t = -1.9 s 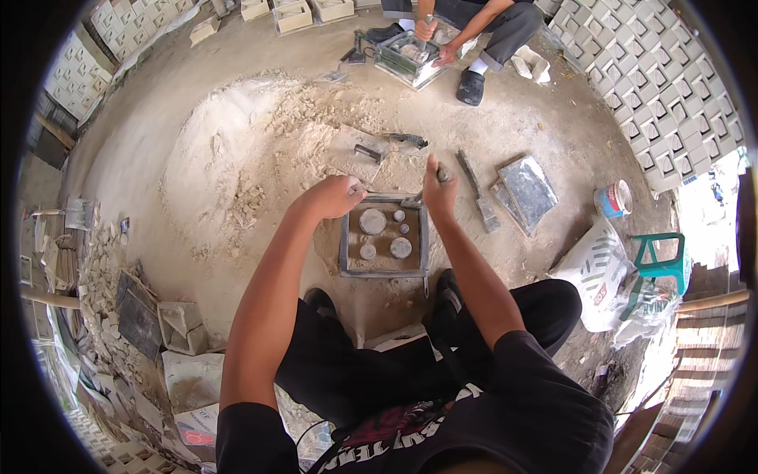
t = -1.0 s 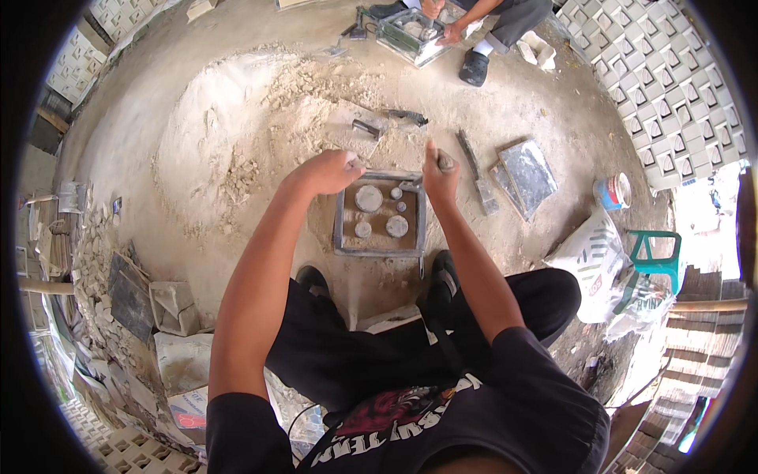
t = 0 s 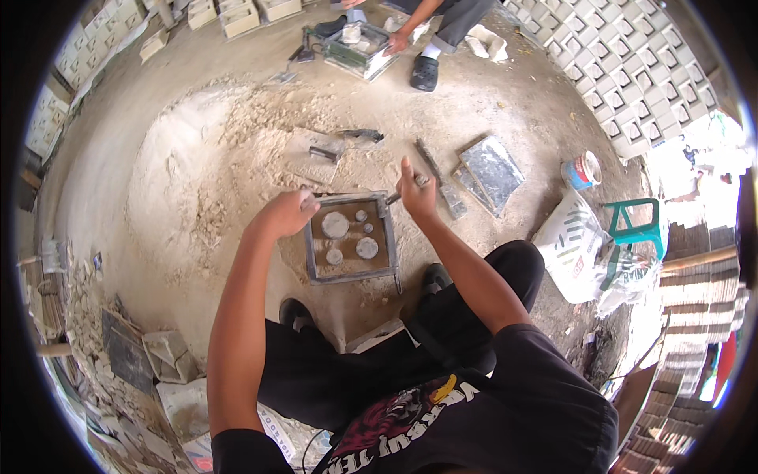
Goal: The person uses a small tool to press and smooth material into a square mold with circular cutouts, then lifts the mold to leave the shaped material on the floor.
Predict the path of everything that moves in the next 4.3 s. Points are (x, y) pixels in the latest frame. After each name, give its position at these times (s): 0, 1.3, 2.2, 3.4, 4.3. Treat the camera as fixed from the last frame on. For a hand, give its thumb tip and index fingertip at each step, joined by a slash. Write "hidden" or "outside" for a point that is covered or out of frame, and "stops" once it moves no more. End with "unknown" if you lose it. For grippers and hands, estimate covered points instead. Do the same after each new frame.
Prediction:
metal tamping tool: (403, 192) (416, 229) (420, 233) (386, 246) (393, 257)
left hand: (317, 206)/(309, 204) (334, 212)/(327, 202) (317, 240)/(298, 226) (314, 238)/(311, 249) (315, 241)/(309, 250)
right hand: (405, 159)/(400, 187) (401, 201)/(406, 228) (404, 212)/(407, 238) (386, 215)/(392, 239) (395, 232)/(404, 258)

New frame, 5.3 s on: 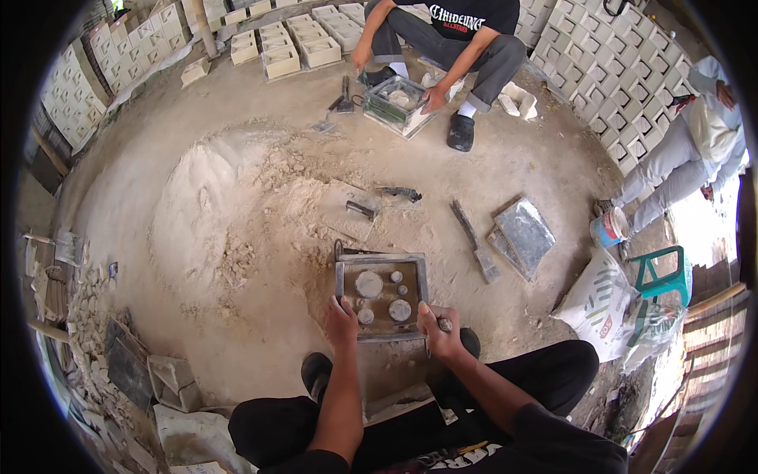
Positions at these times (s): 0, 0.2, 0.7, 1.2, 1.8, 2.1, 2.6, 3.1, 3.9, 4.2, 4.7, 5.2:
metal tamping tool: (439, 324) (441, 324) (423, 323) (424, 326) (430, 326) (421, 320) (427, 323) (420, 330) (374, 322) (360, 316) (377, 335) (407, 322)
left hand: (345, 298)/(335, 297) (344, 301)/(334, 298) (344, 300)/(337, 303) (344, 299)/(338, 302) (344, 299)/(338, 302) (344, 298)/(338, 302) (345, 298)/(338, 302) (326, 298)/(336, 313) (318, 305)/(339, 308) (318, 310)/(341, 308) (319, 306)/(341, 308) (323, 305)/(336, 315)
right hand: (422, 305)/(427, 329) (420, 305)/(427, 331) (436, 293)/(439, 322) (441, 300)/(447, 327) (445, 303)/(450, 328) (428, 315)/(439, 327) (444, 300)/(449, 325) (403, 308)/(410, 334) (349, 310)/(363, 332) (336, 304)/(349, 329) (349, 323)/(363, 345) (382, 304)/(391, 331)

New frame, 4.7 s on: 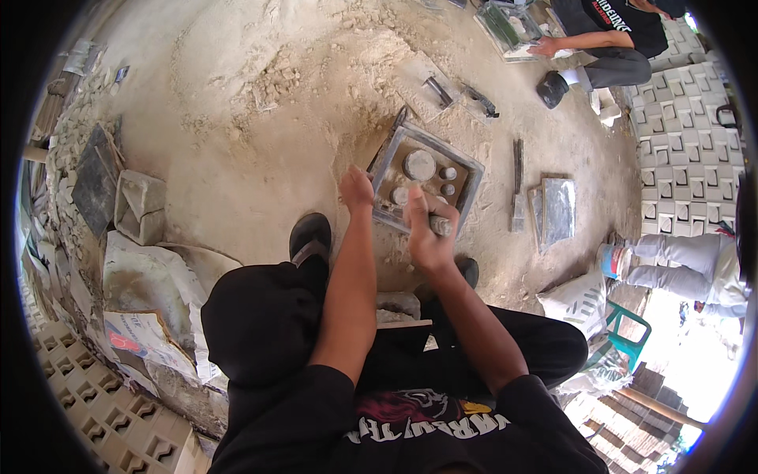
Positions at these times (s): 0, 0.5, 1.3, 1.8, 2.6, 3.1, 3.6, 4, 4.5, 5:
metal tamping tool: (437, 223) (472, 225) (455, 207) (439, 189) (473, 215) (478, 219) (482, 196) (469, 177) (449, 180) (449, 161)
left hand: (350, 165)/(369, 179) (355, 167)/(359, 184) (356, 171)/(356, 189) (355, 143)/(372, 170) (407, 151)/(383, 144) (392, 139)/(373, 139) (394, 138)/(384, 142) (399, 138)/(387, 142) (388, 135)/(382, 140) (394, 130)/(388, 143)
right hand: (413, 194)/(412, 227) (455, 191)/(449, 225) (442, 177)/(434, 206) (415, 163)/(409, 191) (449, 198)/(441, 206) (463, 199)/(458, 218) (471, 172)/(458, 184) (463, 156)/(454, 173) (436, 163)/(429, 170) (433, 141)/(430, 149)

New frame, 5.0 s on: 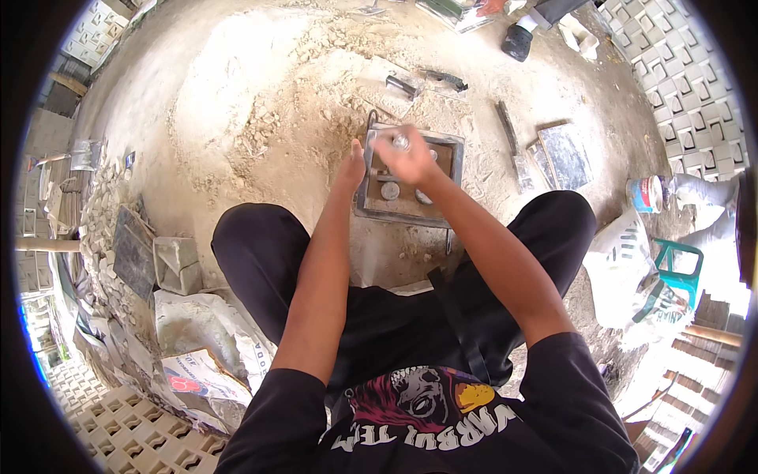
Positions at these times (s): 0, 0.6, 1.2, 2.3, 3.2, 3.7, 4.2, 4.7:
metal tamping tool: (398, 145) (382, 131) (381, 147) (359, 177) (381, 170) (374, 196) (372, 166) (366, 175)
left hand: (357, 138)/(363, 151) (340, 142)/(363, 156) stops
right hand: (374, 133)/(378, 141) (361, 127)/(369, 145) (354, 138)/(357, 148) (338, 193)/(348, 198) (355, 151)/(367, 174) (343, 175)/(356, 189) (344, 150)/(351, 173) (336, 163)/(357, 184)

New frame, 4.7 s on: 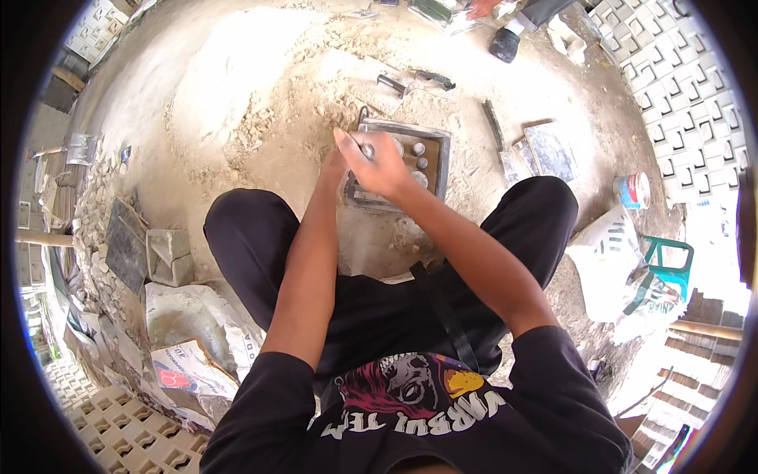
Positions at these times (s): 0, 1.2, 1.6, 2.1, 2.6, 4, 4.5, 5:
metal tamping tool: (368, 153) (420, 169) (427, 185) (444, 188) (429, 160) (376, 83) (385, 82) (380, 96)
left hand: (345, 132)/(360, 153) (347, 132)/(354, 152) (347, 134)/(352, 155) (355, 134)/(357, 153) (353, 135)/(357, 154) (354, 140)/(357, 137) (357, 156)/(357, 155) (360, 157)/(358, 154)
right hand: (342, 140)/(360, 161) (389, 158)/(404, 182) (407, 165)/(421, 191) (425, 163)/(437, 193) (425, 125)/(421, 153) (353, 62)/(368, 83) (366, 61)/(378, 74) (369, 53)/(384, 56)

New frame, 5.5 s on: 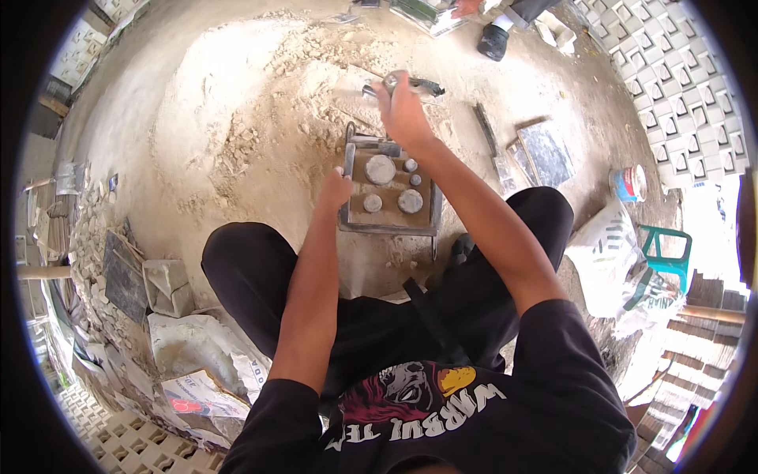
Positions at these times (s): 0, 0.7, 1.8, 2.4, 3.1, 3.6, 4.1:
metal tamping tool: (388, 121) (405, 136) (417, 151) (428, 156) (421, 145) (408, 164) (426, 160)
right hand: (377, 81)/(392, 78) (387, 101)/(413, 106) (413, 106)/(413, 127) (417, 129)/(412, 151) (407, 121)/(411, 150) (390, 140)/(395, 167) (406, 140)/(407, 161)

